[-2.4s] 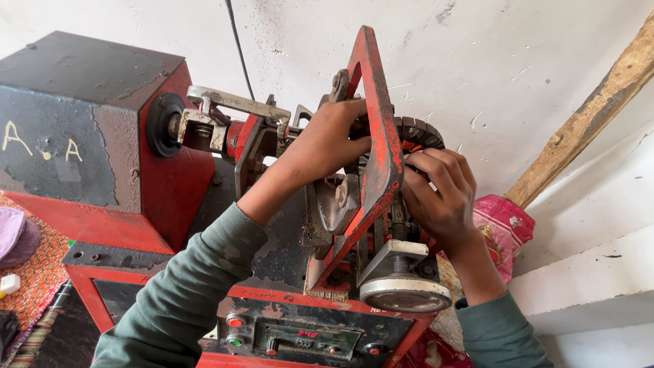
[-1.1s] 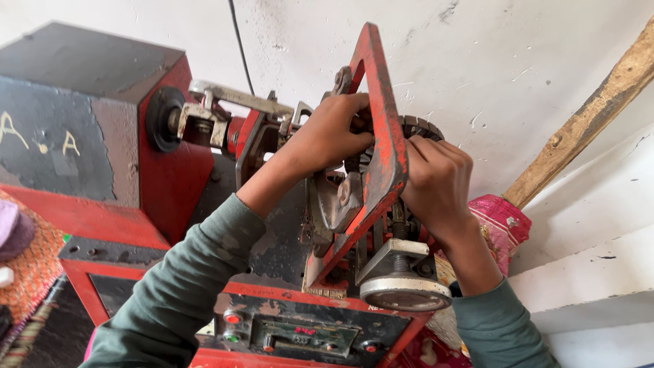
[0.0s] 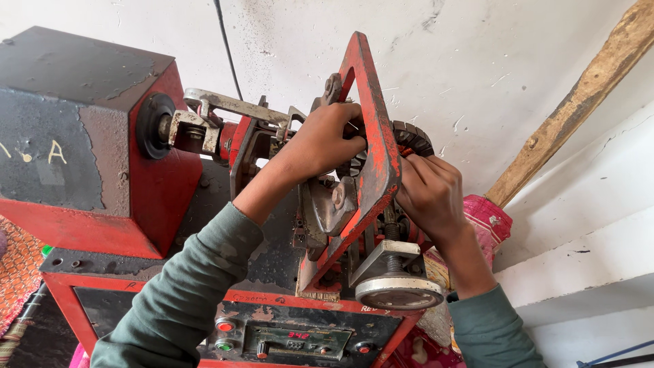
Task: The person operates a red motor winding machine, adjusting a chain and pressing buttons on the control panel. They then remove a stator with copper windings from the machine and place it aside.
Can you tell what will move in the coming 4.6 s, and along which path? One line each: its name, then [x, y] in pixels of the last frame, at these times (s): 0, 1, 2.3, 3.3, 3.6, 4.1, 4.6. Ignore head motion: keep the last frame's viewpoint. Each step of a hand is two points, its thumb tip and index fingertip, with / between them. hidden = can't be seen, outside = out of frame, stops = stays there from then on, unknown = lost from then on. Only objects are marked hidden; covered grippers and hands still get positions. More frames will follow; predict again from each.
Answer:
right hand: [398, 174]/[399, 164] [398, 168]/[404, 176] [395, 178]/[396, 173] [389, 179]/[386, 166] [382, 180]/[383, 161] [391, 167]/[394, 167] [393, 154]/[394, 154]

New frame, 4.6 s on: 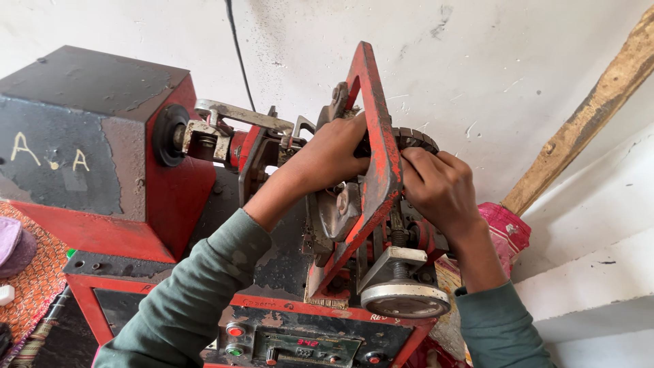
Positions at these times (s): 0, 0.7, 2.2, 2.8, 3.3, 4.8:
left hand: [374, 158]/[370, 132] [363, 151]/[357, 144] [369, 149]/[379, 137] [372, 146]/[375, 123] [368, 156]/[372, 144] [387, 155]/[387, 142]
right hand: [402, 161]/[403, 161] [422, 153]/[426, 144] [429, 120]/[400, 132] [414, 111]/[385, 138] [407, 123]/[388, 145] [401, 154]/[415, 126]

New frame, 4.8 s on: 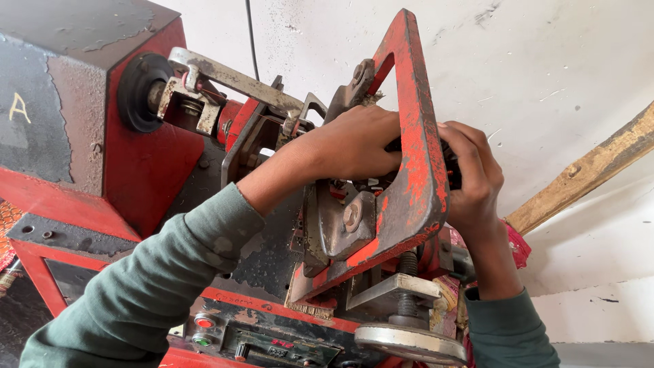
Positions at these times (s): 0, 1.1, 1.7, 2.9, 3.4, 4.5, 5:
black stator with copper windings: [419, 164] [431, 161] [422, 170] [422, 169] [416, 169] [404, 163] [401, 165]
left hand: [403, 154]/[405, 140] [410, 155]/[413, 139] [416, 161]/[420, 153] [420, 154]/[416, 138] [427, 151]/[411, 130] [423, 154]/[417, 141] [427, 153]/[423, 150]
right hand: [419, 156]/[443, 126] [447, 162]/[441, 122] [465, 115]/[418, 143] [433, 102]/[421, 143] [423, 115]/[428, 137] [412, 123]/[426, 132] [414, 129]/[423, 123]

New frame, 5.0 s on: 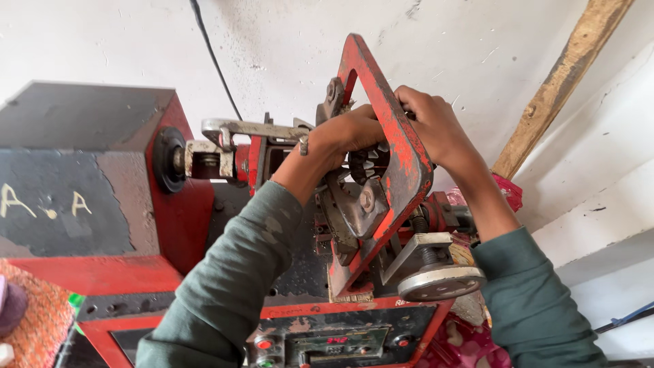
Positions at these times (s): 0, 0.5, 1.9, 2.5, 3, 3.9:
black stator with copper windings: [385, 150] [385, 153] [399, 149] [393, 147] [391, 146] [397, 145]
left hand: [404, 134]/[399, 132] [395, 132]/[393, 135] [397, 125]/[384, 124] [381, 127]/[377, 130] [384, 121]/[365, 109] [390, 131]/[376, 118]
right hand: [386, 118]/[391, 110] [388, 116]/[396, 125] [413, 119]/[399, 125] [394, 97]/[386, 119] [380, 103]/[375, 123] [385, 98]/[377, 112]

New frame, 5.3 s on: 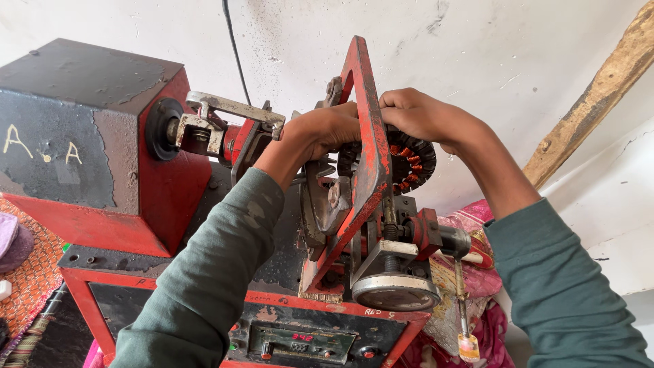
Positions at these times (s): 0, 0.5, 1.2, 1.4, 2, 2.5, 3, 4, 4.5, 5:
silver metal handwheel: [395, 293] [395, 293] [395, 293] [395, 293] [395, 293] [395, 293] [395, 293] [389, 288] [391, 282] [400, 281]
left hand: [381, 142]/[375, 136] [381, 142]/[373, 126] [380, 142]/[371, 126] [375, 145]/[372, 134] [376, 134]/[366, 130] [374, 137]/[358, 117] [385, 150]/[391, 138] [353, 141]/[362, 115] [347, 256]/[348, 255] [387, 229]/[418, 239]
right hand: [376, 117]/[383, 130] [375, 121]/[368, 117] [385, 112]/[388, 126] [387, 109]/[386, 123] [385, 108]/[380, 124] [385, 111]/[382, 125] [398, 115]/[397, 134] [354, 262]/[423, 242] [364, 265]/[411, 251] [376, 273]/[422, 257]

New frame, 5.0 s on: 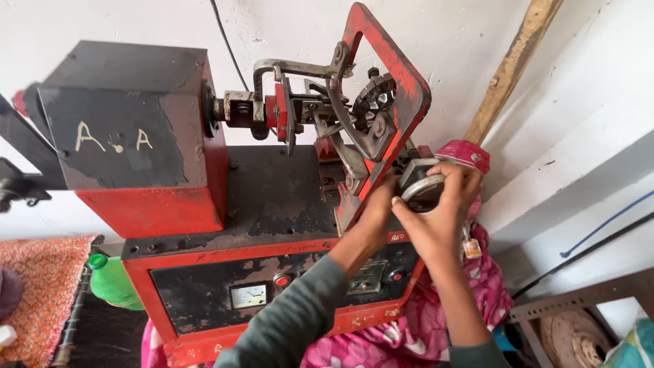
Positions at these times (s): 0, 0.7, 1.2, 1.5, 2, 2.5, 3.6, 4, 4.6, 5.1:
left hand: [393, 168]/[417, 173] [403, 139]/[424, 148] [413, 131]/[411, 139] [411, 130]/[413, 140] [407, 125]/[407, 139] [407, 127]/[409, 136] [406, 125]/[408, 146] [406, 124]/[410, 140] [405, 126]/[410, 142] [404, 124]/[413, 145]
right hand: [399, 197]/[435, 171] [408, 210]/[409, 185] [405, 191]/[439, 167] [403, 200]/[432, 172] [400, 198]/[449, 161] [403, 191]/[447, 157] [401, 199]/[439, 161] [401, 203]/[429, 162] [400, 215]/[420, 165] [397, 212]/[418, 167]

